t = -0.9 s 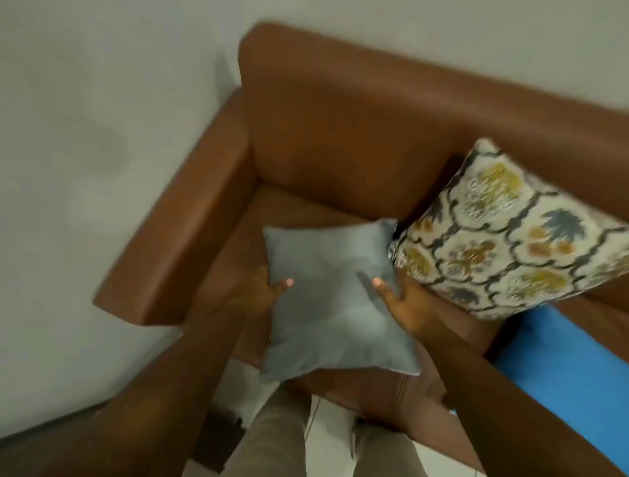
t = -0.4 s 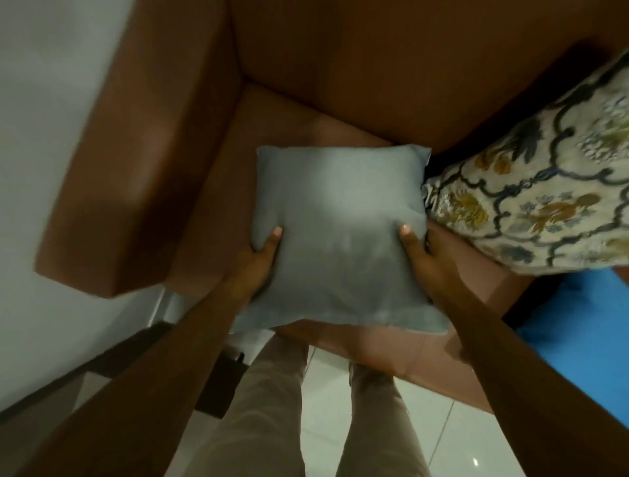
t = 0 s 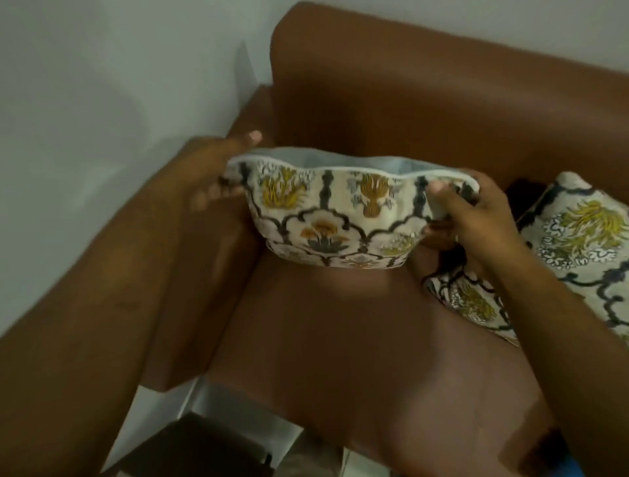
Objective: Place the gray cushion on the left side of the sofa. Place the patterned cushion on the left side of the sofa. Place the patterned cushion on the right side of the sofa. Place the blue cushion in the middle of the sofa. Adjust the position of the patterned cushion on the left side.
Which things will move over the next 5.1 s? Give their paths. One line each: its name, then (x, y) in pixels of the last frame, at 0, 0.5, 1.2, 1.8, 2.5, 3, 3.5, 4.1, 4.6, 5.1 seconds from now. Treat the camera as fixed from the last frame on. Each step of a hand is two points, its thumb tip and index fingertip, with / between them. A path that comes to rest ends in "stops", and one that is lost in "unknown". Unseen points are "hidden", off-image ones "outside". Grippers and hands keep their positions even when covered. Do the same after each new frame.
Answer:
cream floral cushion with gray back: (339, 209) (341, 192) (355, 250) (355, 250) (355, 250) (355, 250) (355, 250) (355, 250) (315, 191) (326, 202)
cream floral cushion with gray back: (560, 256) (560, 256) (552, 278) outside outside outside stops
blue cushion with fan-patterned front: (568, 466) (568, 466) (568, 466) (568, 466) (568, 466) (587, 457) (606, 462) (537, 270) (549, 280) (549, 280)
left hand: (260, 139)/(256, 155) (256, 110)/(249, 99) (576, 257)/(506, 217) outside outside outside outside (573, 197)/(570, 198) (520, 210)/(488, 159) (328, 205)/(307, 142)
right hand: (434, 176)/(439, 178) (453, 153)/(452, 157) outside outside outside outside outside outside (608, 265)/(608, 246) (368, 253)/(383, 229)

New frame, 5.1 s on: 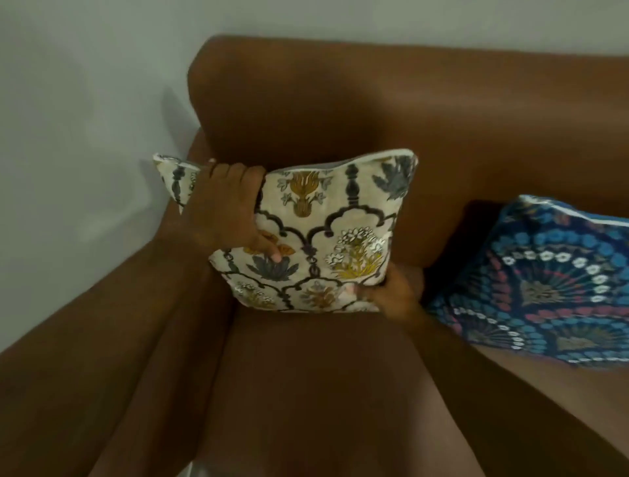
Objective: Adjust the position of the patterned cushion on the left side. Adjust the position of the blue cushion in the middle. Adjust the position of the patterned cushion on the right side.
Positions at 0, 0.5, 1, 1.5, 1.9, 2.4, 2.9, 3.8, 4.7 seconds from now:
cream floral cushion with gray back: (300, 234) (277, 211) (283, 220) (273, 220) (284, 232) (284, 232) (284, 232) (284, 232) hidden
blue cushion with fan-patterned front: (550, 285) (550, 285) (550, 285) (550, 285) (550, 285) (561, 284) (564, 265) (603, 268) outside
left hand: (288, 259)/(256, 184) (228, 235)/(191, 182) (239, 240)/(190, 218) (227, 239)/(180, 216) (229, 271)/(168, 258) outside/(614, 203) (593, 312)/(495, 254) (593, 346)/(489, 296) outside
right hand: (350, 292)/(363, 260) (331, 205)/(349, 207) (333, 194)/(359, 211) (283, 197)/(315, 176) (378, 224)/(413, 185) outside outside outside outside

